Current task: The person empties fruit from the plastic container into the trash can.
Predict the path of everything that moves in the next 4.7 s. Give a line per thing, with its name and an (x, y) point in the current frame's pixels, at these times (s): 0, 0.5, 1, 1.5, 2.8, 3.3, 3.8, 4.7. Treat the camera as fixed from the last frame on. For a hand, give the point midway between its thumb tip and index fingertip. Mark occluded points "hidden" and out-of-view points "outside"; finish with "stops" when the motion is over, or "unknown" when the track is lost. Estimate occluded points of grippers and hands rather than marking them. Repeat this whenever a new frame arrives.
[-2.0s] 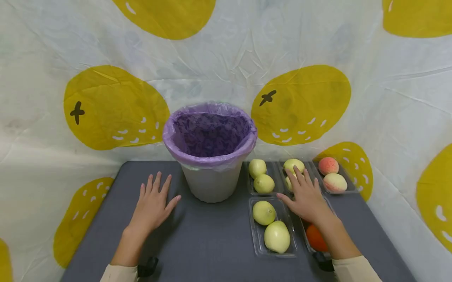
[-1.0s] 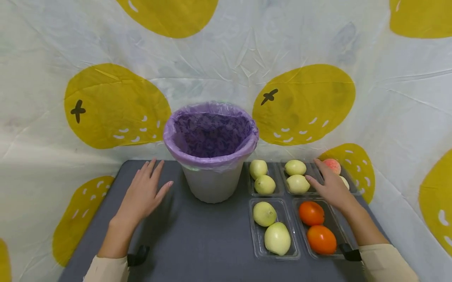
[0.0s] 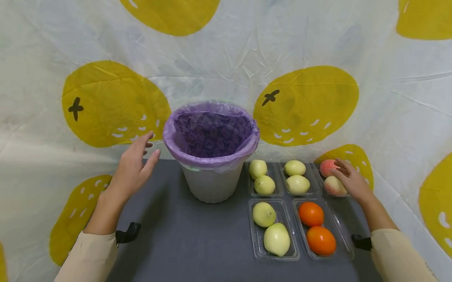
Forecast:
clear plastic container: (338, 180) (338, 180) (338, 180) (338, 180) (337, 182) (340, 181) (344, 177) (333, 171)
pink peach: (328, 168) (328, 168) (328, 168) (328, 168) (333, 170) (337, 171) (342, 165) (327, 156)
pale yellow peach: (335, 186) (335, 186) (335, 186) (335, 186) (335, 189) (338, 190) (342, 184) (329, 176)
left hand: (159, 142) (164, 125) (166, 119) (170, 122) stops
right hand: (339, 164) (351, 163) (358, 163) (357, 169) (355, 181) (362, 182) (367, 178) (348, 169)

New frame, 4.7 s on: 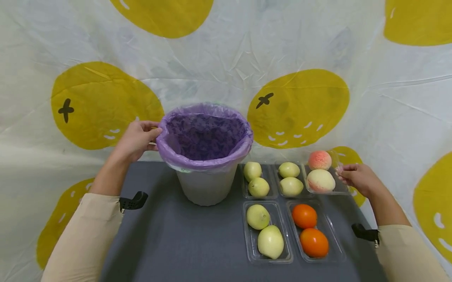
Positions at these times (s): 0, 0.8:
clear plastic container: (325, 175) (309, 162)
pink peach: (319, 160) (305, 146)
pale yellow peach: (321, 180) (305, 168)
right hand: (341, 172) (326, 158)

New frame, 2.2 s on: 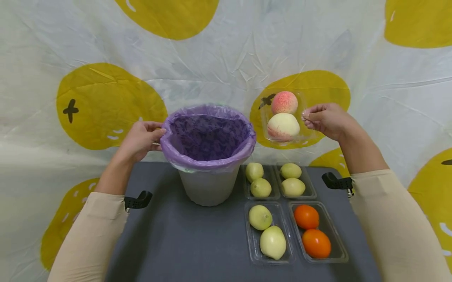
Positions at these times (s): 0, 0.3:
pink peach: (285, 103) (276, 98)
right hand: (307, 116) (298, 110)

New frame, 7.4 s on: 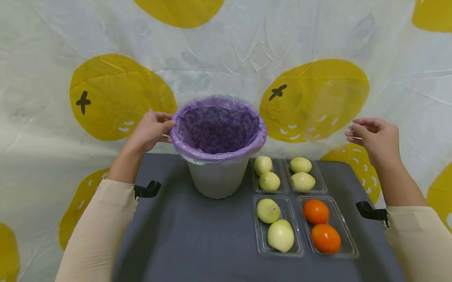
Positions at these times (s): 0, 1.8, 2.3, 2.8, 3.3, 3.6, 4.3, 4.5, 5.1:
clear plastic container: (332, 108) (344, 177) (343, 178) (343, 180) stops
right hand: (358, 123) (363, 169) unknown

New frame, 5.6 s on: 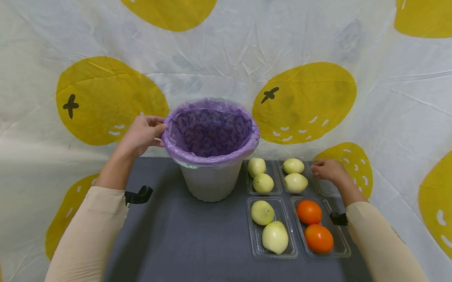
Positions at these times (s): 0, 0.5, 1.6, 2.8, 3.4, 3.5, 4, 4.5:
clear plastic container: (296, 177) (296, 177) (297, 176) (304, 167) (304, 156) (304, 154) (299, 139) hidden
pale yellow lemon: (293, 166) (293, 166) (294, 166) (299, 155) (299, 145) (300, 141) (294, 128) hidden
pale yellow lemon: (295, 183) (295, 183) (297, 182) (303, 173) (303, 163) (304, 162) (301, 148) hidden
right hand: (317, 166) (316, 172) (316, 176) (324, 164) (325, 153) (325, 150) (322, 135) unknown

